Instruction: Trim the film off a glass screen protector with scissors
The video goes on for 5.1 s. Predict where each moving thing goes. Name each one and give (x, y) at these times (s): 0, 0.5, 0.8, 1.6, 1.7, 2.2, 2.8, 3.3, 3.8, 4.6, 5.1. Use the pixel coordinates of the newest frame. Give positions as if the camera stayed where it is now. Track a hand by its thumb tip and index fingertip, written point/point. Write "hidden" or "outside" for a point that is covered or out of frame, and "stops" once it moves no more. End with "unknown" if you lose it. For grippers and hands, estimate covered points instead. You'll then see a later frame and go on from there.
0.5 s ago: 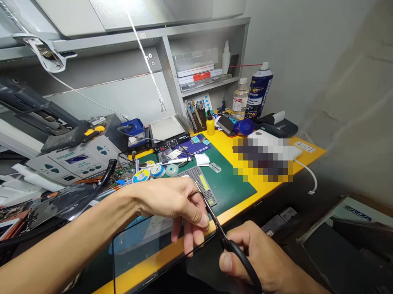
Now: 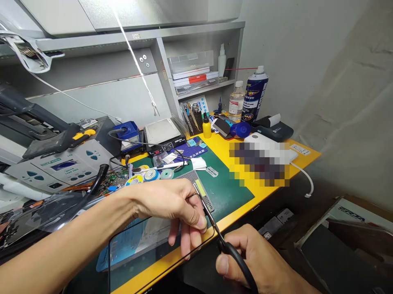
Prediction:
black-edged glass screen protector: (157, 245) (159, 240) (161, 235) (162, 228) (163, 226) (151, 221) (111, 246) (100, 238) (107, 232) (113, 237) (114, 238)
black-handled scissors: (222, 242) (222, 237) (222, 235) (224, 230) (224, 229) (243, 211) (238, 170) (236, 170) (246, 165) (231, 181) (220, 190)
left hand: (208, 229)/(202, 238) (214, 227)/(201, 233) (213, 223)/(201, 231) (210, 218)/(204, 226) (210, 219)/(204, 225) (196, 198)/(188, 209) (150, 201)/(153, 201) (120, 193)/(128, 188) (123, 190)/(132, 185) (135, 192)/(139, 190) (137, 194)/(142, 190)
right hand: (212, 266)/(239, 280) (211, 260)/(236, 279) (211, 256)/(237, 276) (214, 251)/(236, 267) (214, 249)/(235, 265) (228, 220)/(245, 235) (232, 179)/(253, 185) (233, 177)/(237, 177) (241, 174)/(243, 173) (235, 188)/(242, 185) (216, 199)/(215, 192)

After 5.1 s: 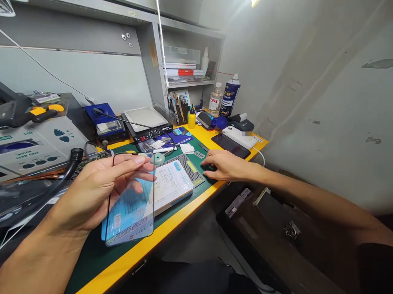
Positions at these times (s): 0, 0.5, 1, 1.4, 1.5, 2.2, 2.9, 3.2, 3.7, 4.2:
black-edged glass screen protector: (131, 198) (131, 198) (132, 197) (134, 196) (134, 197) (139, 199) (138, 201) (139, 200) (141, 200) (138, 200)
black-handled scissors: (210, 164) (204, 160) (218, 154) stops
left hand: (151, 160)/(149, 161) (150, 161)/(148, 160) (150, 161)/(148, 161) (155, 161)/(151, 163) (153, 162)/(151, 165) (159, 166)/(157, 167) (157, 165)/(157, 166) (156, 165)/(157, 167) (159, 164)/(159, 168) (155, 164)/(157, 166)
right hand: (206, 172)/(204, 168) (207, 167)/(207, 170) (213, 196)/(206, 174) (214, 198)/(206, 178) (215, 197)/(208, 181) (218, 193)/(213, 188) (201, 185)/(198, 184) (200, 186)/(195, 183) (200, 189)/(196, 189) (194, 137)/(195, 135)

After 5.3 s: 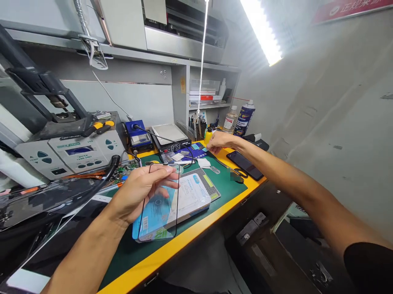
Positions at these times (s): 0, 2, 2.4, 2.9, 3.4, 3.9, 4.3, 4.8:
black-edged glass screen protector: (161, 202) hidden hidden hidden outside (178, 210) (174, 203) (181, 213)

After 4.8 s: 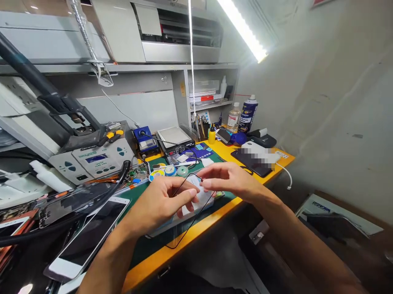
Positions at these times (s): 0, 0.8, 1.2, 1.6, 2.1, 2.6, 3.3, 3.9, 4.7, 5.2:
black-edged glass screen protector: (182, 211) (157, 152) (158, 156) (155, 164) (143, 167) (132, 172) (131, 174) (155, 179) (182, 182) (181, 182)
black-handled scissors: (239, 167) (239, 167) (236, 170) (238, 175) (195, 196) (183, 197) (182, 199) (202, 207) (228, 221) (229, 221)
left hand: (200, 190)/(200, 201) (188, 157)/(187, 156) (182, 160)/(183, 159) (177, 162)/(177, 161) (168, 161)/(167, 161) (161, 164)/(161, 165) (159, 166)/(160, 165) (183, 174)/(183, 174) (211, 181)/(208, 182) (212, 182)/(209, 183)
right hand: (202, 187)/(197, 181) (223, 170)/(224, 167) (237, 167)/(243, 171) (236, 183)/(237, 184) (185, 206)/(193, 209) (171, 210)/(180, 210) (171, 210)/(178, 213) (195, 215)/(200, 221) (217, 236)/(228, 237) (218, 240)/(231, 236)

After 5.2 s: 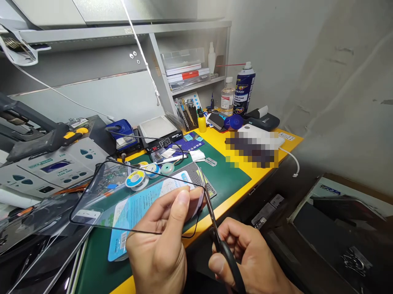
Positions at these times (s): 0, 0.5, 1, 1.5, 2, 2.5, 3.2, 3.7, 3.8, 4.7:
black-edged glass screen protector: (138, 198) (143, 195) (145, 191) (147, 189) (148, 189) (151, 186) (160, 175) (166, 169) (169, 167) (117, 151)
black-handled scissors: (217, 237) (220, 234) (222, 235) (224, 236) (224, 237) (223, 237) (228, 233) (229, 228) (229, 225) (255, 192)
left hand: (187, 191)/(187, 191) (191, 189)/(189, 188) (193, 190)/(188, 188) (191, 188)/(190, 191) (191, 188)/(191, 192) (190, 190)/(189, 191) (197, 180)/(195, 185) (203, 176)/(198, 180) (204, 173)/(199, 178) (169, 165)/(170, 166)
right hand: (199, 272)/(221, 256) (205, 267)/(224, 257) (207, 265)/(227, 257) (214, 289)/(233, 260) (213, 285)/(230, 257) (216, 287)/(233, 257) (217, 262)/(234, 252) (217, 251)/(233, 249) (217, 246)/(233, 247) (240, 203)/(250, 205)

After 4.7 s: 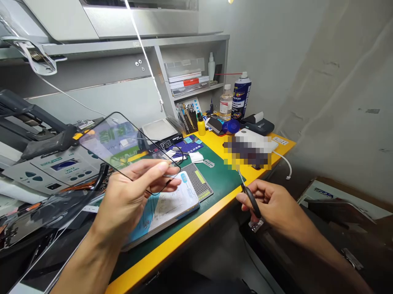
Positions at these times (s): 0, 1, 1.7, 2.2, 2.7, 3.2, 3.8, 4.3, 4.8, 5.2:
black-edged glass screen protector: (128, 151) (111, 158) (110, 160) (111, 161) (102, 160) (90, 164) (103, 167) (102, 170) (119, 174) (137, 189)
black-handled scissors: (246, 191) (229, 170) (232, 163) (232, 162) (229, 163) (222, 164) (201, 164) stops
left hand: (171, 165)/(171, 166) (153, 165)/(151, 164) (150, 166)/(148, 165) (149, 167)/(147, 168) (145, 164)/(147, 164) (131, 163)/(136, 164) (136, 165)/(143, 165) (140, 170)/(145, 170) (126, 168)/(139, 164) (120, 174)/(140, 171)
right hand: (234, 201)/(243, 203) (235, 176)/(243, 177) (235, 172)/(243, 168) (239, 170)/(242, 163) (231, 171)/(244, 174) (220, 167)/(236, 167) (177, 176)/(179, 174) (150, 181)/(150, 175) (161, 182)/(163, 188) (163, 211)/(175, 213)

